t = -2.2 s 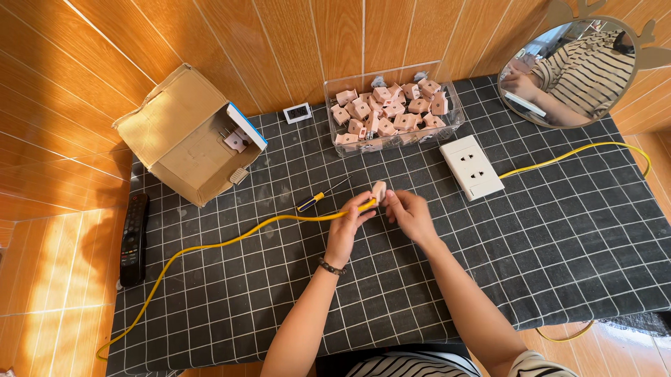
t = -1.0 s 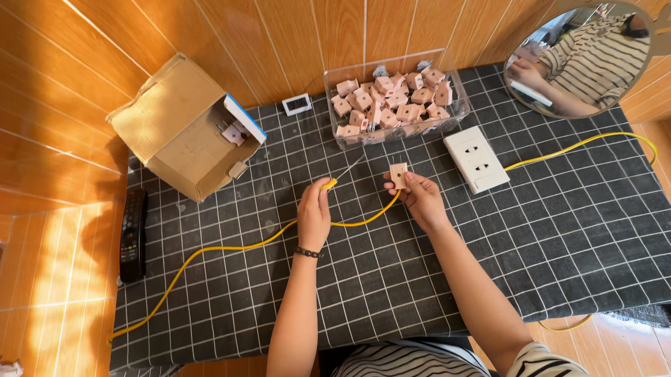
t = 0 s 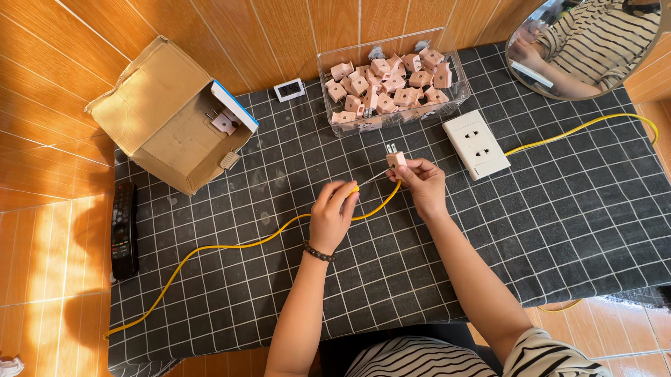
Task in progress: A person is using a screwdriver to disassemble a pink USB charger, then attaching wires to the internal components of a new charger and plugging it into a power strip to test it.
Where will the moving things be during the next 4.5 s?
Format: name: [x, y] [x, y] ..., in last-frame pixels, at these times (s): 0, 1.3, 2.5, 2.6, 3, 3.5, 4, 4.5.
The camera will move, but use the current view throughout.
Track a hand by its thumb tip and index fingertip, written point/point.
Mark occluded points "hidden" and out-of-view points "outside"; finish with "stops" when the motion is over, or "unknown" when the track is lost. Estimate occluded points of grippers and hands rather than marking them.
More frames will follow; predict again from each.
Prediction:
left hand: [357, 193]/[356, 184] [341, 186]/[351, 185] [336, 183]/[344, 185] [350, 188]/[347, 177] stops
right hand: [399, 165]/[399, 162] [391, 171]/[397, 163] stops

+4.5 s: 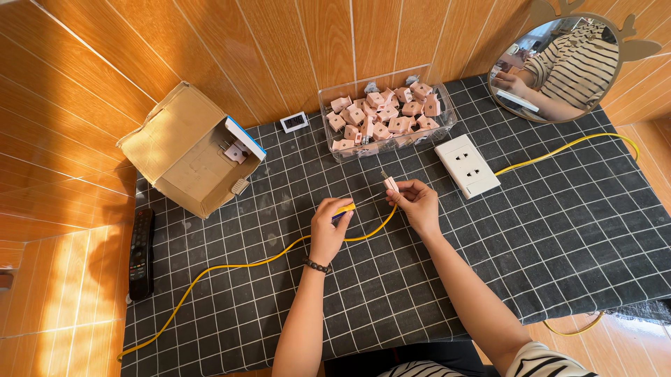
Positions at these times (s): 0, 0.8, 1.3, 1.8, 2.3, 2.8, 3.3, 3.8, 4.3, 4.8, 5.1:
yellow-handled screwdriver: [350, 207] [349, 207] [350, 208] [344, 205] [366, 234] [378, 244] [373, 236] [373, 240] [375, 241] [370, 236] [366, 234]
pink plug body: [391, 185] [389, 186] [390, 186] [394, 181] [404, 188] [410, 189] [404, 192] [397, 195] [397, 195] [397, 195] [405, 191]
pink plug cover half: hidden hidden hidden hidden [416, 187] [421, 186] [432, 175] [424, 162] stops
metal plug prong: hidden hidden hidden hidden hidden hidden [391, 180] [395, 182] [400, 182] [384, 175] [380, 171]
left hand: [350, 209]/[351, 198] [351, 210]/[350, 199] [349, 210]/[350, 197] [337, 204]/[341, 198] [374, 236]/[370, 226] [377, 245]/[378, 238] [373, 237]/[373, 229] [374, 238]/[375, 233] [373, 240]/[374, 232] [371, 232]/[370, 225] [368, 229]/[367, 223]
right hand: [386, 191]/[393, 185] [385, 191]/[392, 185] [385, 191]/[392, 184] [389, 188]/[396, 174] [398, 185]/[399, 180] [404, 180]/[404, 174] [418, 178]/[439, 154] [407, 179]/[406, 166] [400, 184]/[404, 173] [407, 180]/[403, 168] [390, 194]/[382, 188]

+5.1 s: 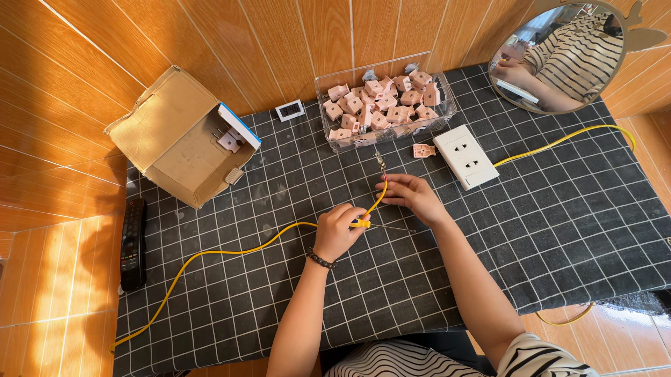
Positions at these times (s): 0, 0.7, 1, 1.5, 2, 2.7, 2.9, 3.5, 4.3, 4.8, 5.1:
yellow-handled screwdriver: [365, 224] [373, 234] [371, 230] [368, 228] [349, 202] [352, 202] [350, 202] [347, 206] [367, 226] stops
pink plug body: [405, 180] [424, 168] stops
metal plug prong: [380, 160] [395, 173] [397, 173] [397, 170] [396, 171] [393, 177] [391, 180] [390, 180] [395, 178] [379, 173] [379, 173]
left hand: [367, 219]/[366, 212] [372, 233]/[374, 225] [368, 231]/[370, 221] [365, 231]/[369, 219] [351, 206]/[350, 198] [350, 203]/[354, 197] [351, 205]/[353, 199] [351, 209]/[350, 201] [370, 229]/[370, 223] stops
right hand: [390, 183]/[381, 177] [397, 174]/[396, 170] [398, 174]/[400, 170] [400, 176]/[399, 171] [401, 177]/[399, 172] [393, 181]/[394, 176] [392, 182]/[393, 178] [390, 181]/[391, 178] [400, 171]/[401, 169] [399, 172]/[390, 169] [395, 177]/[390, 173]

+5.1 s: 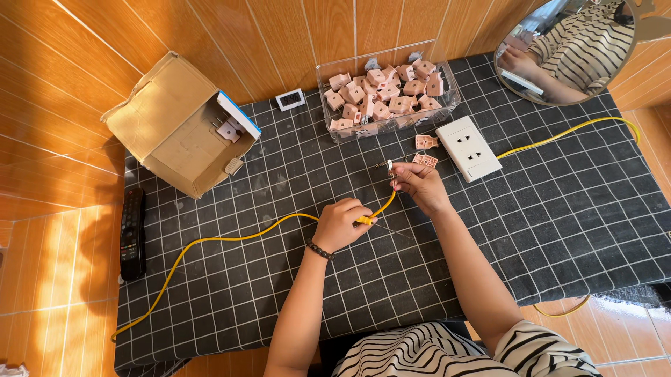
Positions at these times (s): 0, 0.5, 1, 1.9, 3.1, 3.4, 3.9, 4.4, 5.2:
yellow-handled screwdriver: [367, 221] [368, 223] [366, 210] [352, 193] [349, 194] [352, 191] [352, 193] [347, 194] [332, 189]
yellow cable with stripped end: [226, 239] [229, 241] [228, 238] [231, 237] [231, 236] [232, 237] [231, 235] [231, 236] [203, 233]
left hand: [371, 222]/[371, 217] [372, 225]/[372, 219] [372, 213]/[372, 199] [354, 197]/[351, 189] [339, 189]/[347, 191] [349, 191]/[353, 184] [348, 191]/[353, 191] [354, 197]/[349, 192] [338, 193]/[328, 190]

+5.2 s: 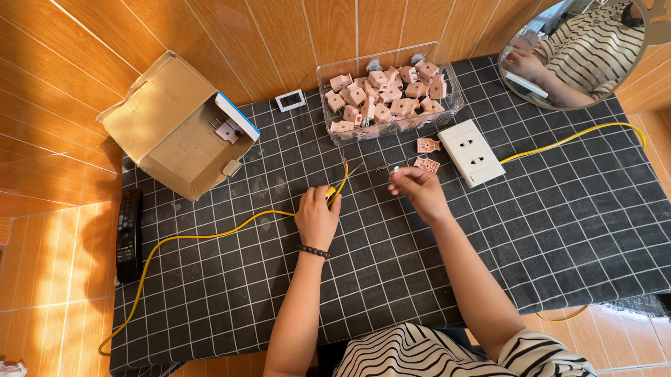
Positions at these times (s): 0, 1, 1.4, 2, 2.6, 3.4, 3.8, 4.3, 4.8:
yellow-handled screwdriver: [331, 192] [362, 210] [346, 195] [345, 197] [352, 203] stops
pink plug body: [427, 164] [427, 164] [427, 165] [410, 171] [379, 194] [374, 202] stops
metal plug prong: [395, 171] [364, 186] [351, 192] [356, 193] [364, 194] [366, 200] hidden hidden hidden
left hand: [338, 196]/[328, 192] [366, 211]/[368, 204] [351, 197]/[348, 194] [353, 196]/[350, 195] [360, 199]/[361, 196] stops
right hand: [395, 176]/[393, 174] [377, 208]/[369, 202] [428, 168]/[430, 156] [404, 168]/[411, 157] [374, 193]/[376, 176] [367, 205]/[362, 194] [365, 205]/[361, 196] [365, 206]/[361, 196] [365, 210]/[362, 203]

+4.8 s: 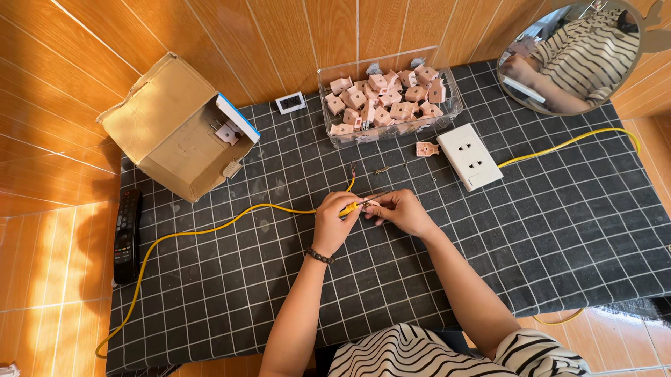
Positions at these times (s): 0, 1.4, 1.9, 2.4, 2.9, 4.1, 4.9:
pink plug body: [369, 204] [398, 174] stops
right hand: [364, 211]/[362, 205] [393, 177]/[396, 166] stops

